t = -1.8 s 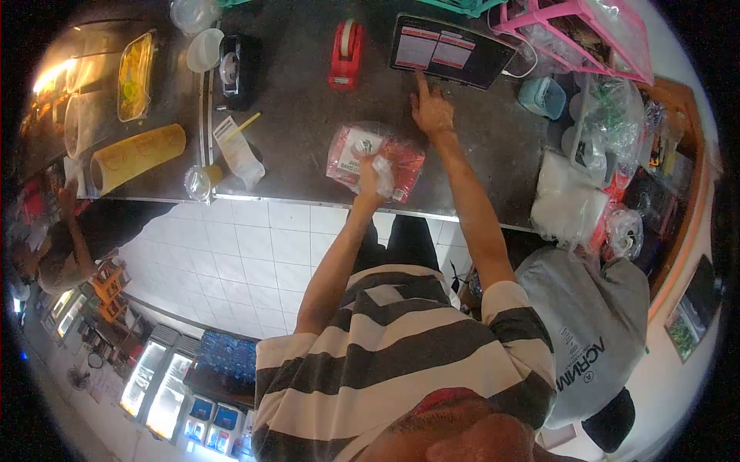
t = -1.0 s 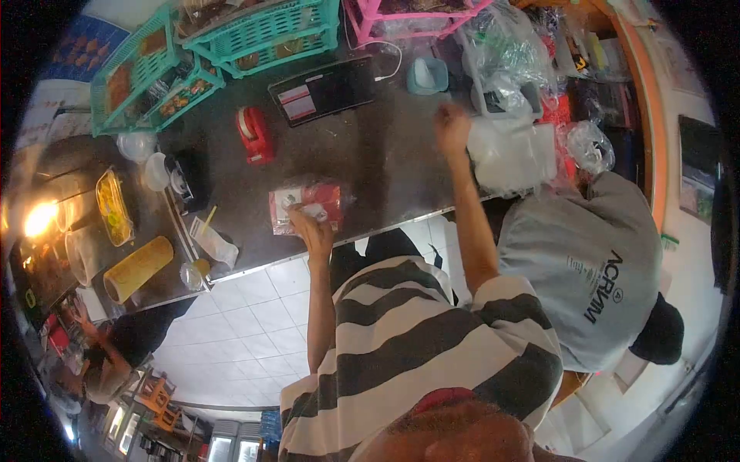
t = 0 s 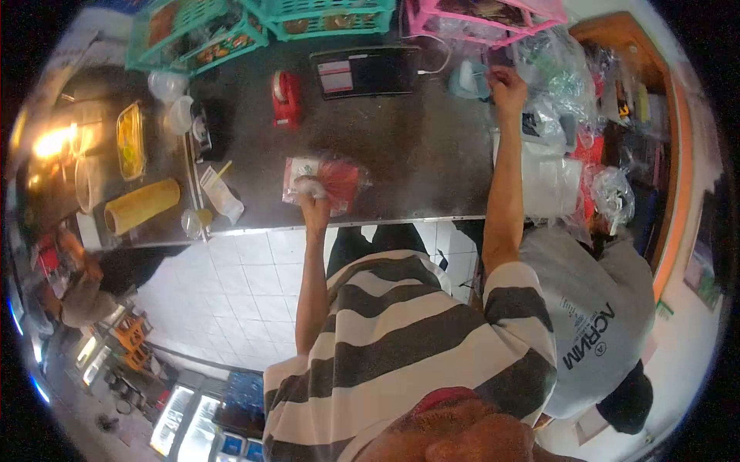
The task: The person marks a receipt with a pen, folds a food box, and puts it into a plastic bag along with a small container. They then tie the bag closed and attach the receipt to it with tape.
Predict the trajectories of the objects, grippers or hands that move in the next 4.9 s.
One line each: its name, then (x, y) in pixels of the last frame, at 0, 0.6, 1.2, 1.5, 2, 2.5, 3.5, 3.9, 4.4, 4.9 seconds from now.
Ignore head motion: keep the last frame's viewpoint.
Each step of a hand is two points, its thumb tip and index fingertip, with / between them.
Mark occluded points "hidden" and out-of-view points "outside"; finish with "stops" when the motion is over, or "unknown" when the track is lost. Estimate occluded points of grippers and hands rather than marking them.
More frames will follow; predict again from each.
left hand: (320, 186)/(318, 181) (324, 185)/(321, 188) (311, 180)/(312, 180) (315, 188)/(306, 176) (296, 198)/(303, 182) (296, 196)/(309, 184) stops
right hand: (490, 78)/(496, 68) (332, 195)/(327, 170) (367, 213)/(361, 205) (320, 196)/(317, 182) (326, 195)/(319, 185) (320, 173)/(326, 168) (318, 178)/(319, 171) stops

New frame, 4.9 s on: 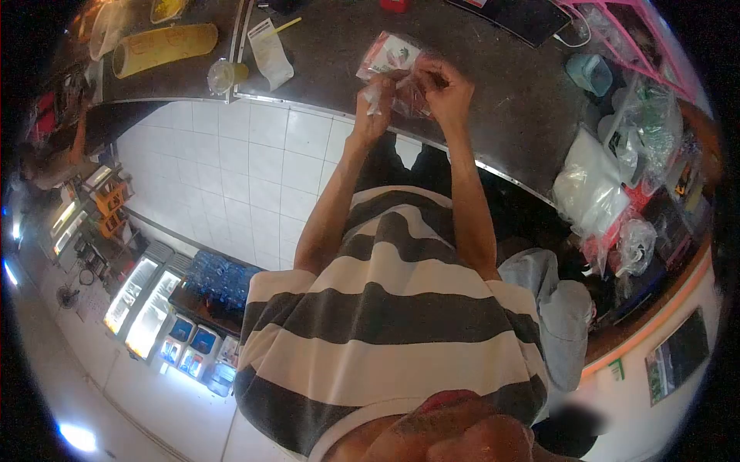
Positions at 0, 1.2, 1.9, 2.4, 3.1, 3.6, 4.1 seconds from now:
left hand: (389, 80)/(404, 77) (405, 81)/(406, 79) (394, 95)/(399, 85) (364, 73)/(363, 36) (363, 66)/(356, 45) (578, 31)/(585, 14) unknown
right hand: (420, 74)/(424, 65) (429, 71)/(424, 63) (456, 77)/(452, 65) (473, 115)/(488, 108) unknown

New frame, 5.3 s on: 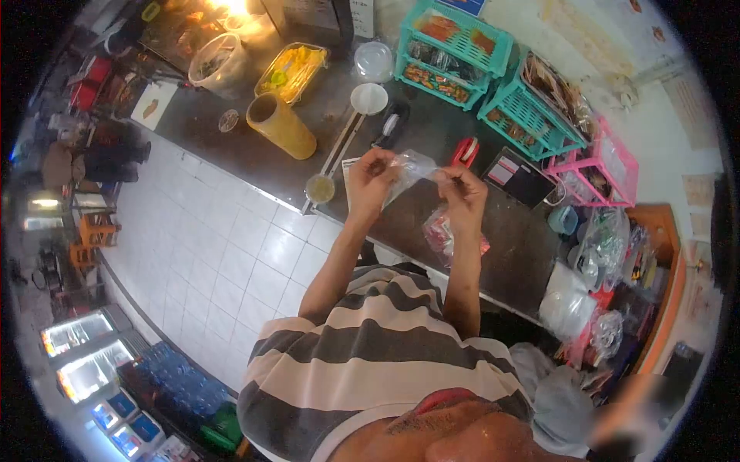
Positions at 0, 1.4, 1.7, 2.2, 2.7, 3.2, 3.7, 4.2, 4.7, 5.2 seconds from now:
small clear plastic bag: (412, 171) (415, 183) (412, 172) (375, 211) (352, 222) (321, 244) (360, 228) (405, 202) (397, 210) (400, 202)
plastic cup of yellow drink: (320, 188) (320, 188) (320, 188) (320, 188) (320, 188) (320, 191) (376, 215) (409, 202) (400, 208) (400, 202)
left hand: (399, 167)/(399, 162) (410, 189)/(412, 183) (401, 186)/(404, 184) (346, 210)/(349, 205) (324, 225)/(321, 229) (302, 242)/(299, 240) (350, 199)/(355, 200) (390, 206)/(389, 202) (415, 224)/(416, 216) (429, 227)/(431, 214)
right hand: (437, 175)/(437, 177) (443, 185)/(447, 175) (450, 172)/(447, 163) (379, 190)/(380, 182) (358, 206)/(354, 192) (318, 203)/(305, 175) (383, 227)/(372, 185) (407, 217)/(423, 190) (402, 211)/(414, 194) (405, 212)/(411, 205)

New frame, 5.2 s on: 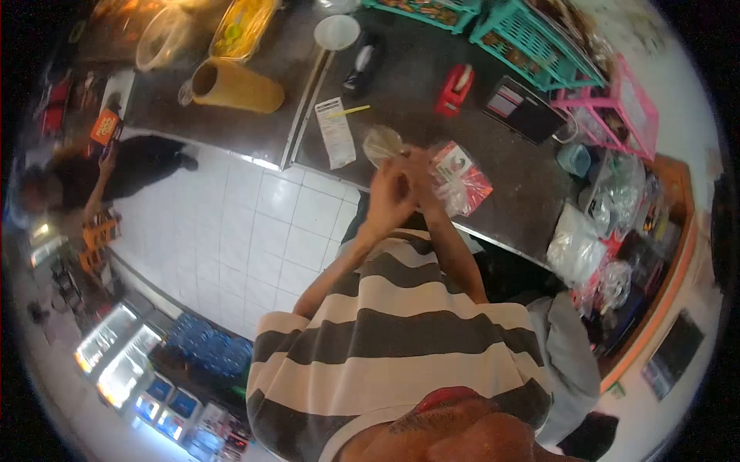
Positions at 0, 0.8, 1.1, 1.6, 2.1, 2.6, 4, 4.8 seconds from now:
small clear plastic bag: (384, 146) (413, 138) (413, 138) (413, 138) (413, 138) (413, 138) (405, 130) (383, 146)
plastic cup of yellow drink: (384, 146) (408, 138) (408, 138) (408, 138) (408, 138) (408, 138) (404, 130) (382, 147)
large clear bag of plastic supplies: (616, 191) (616, 191) (628, 179) (628, 180) (625, 172) (631, 176) (621, 188) (621, 188)
left hand: (414, 183)/(415, 168) (412, 129)/(408, 120) (401, 127)/(393, 118) (387, 126)/(376, 117) (388, 130)/(377, 121) (386, 133)/(378, 126) (389, 139)/(395, 128) (388, 149)/(391, 139)
right hand: (389, 157)/(397, 148) (606, 197)/(608, 198) (621, 182)/(622, 187) (629, 194)/(626, 193) (624, 166)/(623, 162) (632, 163)/(635, 160) (394, 139)/(390, 137) (403, 156)/(407, 142)

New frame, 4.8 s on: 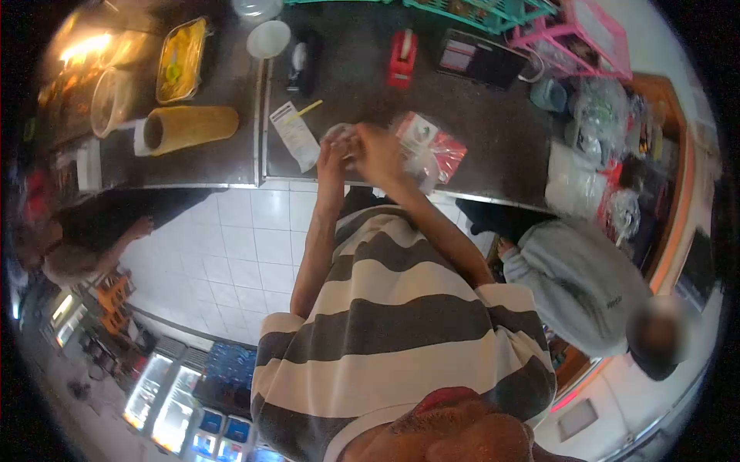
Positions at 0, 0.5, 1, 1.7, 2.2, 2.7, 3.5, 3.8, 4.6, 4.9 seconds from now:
red and white food box in a clear bag: (429, 148) (426, 144) (432, 140) (450, 143) stops
small clear plastic bag: (341, 139) (344, 149) (377, 159) hidden hidden hidden (410, 156) (401, 161) (373, 128) (373, 124)
plastic cup of yellow drink: (341, 139) (347, 147) (377, 159) hidden hidden hidden (409, 162) (400, 166) (372, 125) (372, 119)
left hand: (338, 143)/(341, 132) (345, 156)/(342, 145) (397, 156)/(396, 142) (409, 170)/(415, 151) (417, 153)/(422, 139) (424, 145)/(428, 140) (409, 140)/(412, 140) (402, 142)/(405, 133) (373, 162)/(381, 152) (384, 158)/(387, 151)
right hand: (357, 144)/(356, 130) (410, 176)/(417, 162) (421, 159)/(415, 153) (420, 175)/(418, 157) (430, 151)/(426, 144) (441, 150)/(435, 138) (422, 134)/(425, 132) (409, 148)/(410, 142) (391, 120)/(386, 114) (393, 105)/(389, 99)

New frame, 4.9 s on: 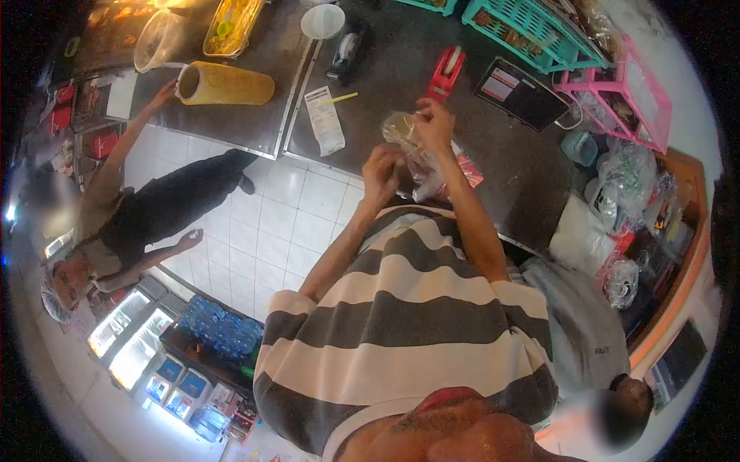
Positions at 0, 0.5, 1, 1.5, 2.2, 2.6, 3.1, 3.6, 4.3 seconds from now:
white paper receipt: (325, 120) (325, 120) (325, 120) (325, 120) (326, 116) (297, 163) (289, 171) (310, 153) (471, 196)
left hand: (400, 165)/(404, 159) (410, 132)/(413, 129) (403, 129)/(402, 125) (402, 134)/(399, 128) (330, 109)/(309, 110) (292, 162)/(289, 154) (284, 170)/(281, 162) (310, 143)/(313, 131) (449, 208)/(451, 199)
right hand: (424, 116)/(421, 109) (410, 123)/(411, 118) (407, 126)/(405, 116) (409, 120)/(406, 116) (356, 132)/(360, 122) (337, 56)/(338, 68) (330, 80)/(333, 91) (328, 133)/(337, 132) (501, 180)/(501, 164)

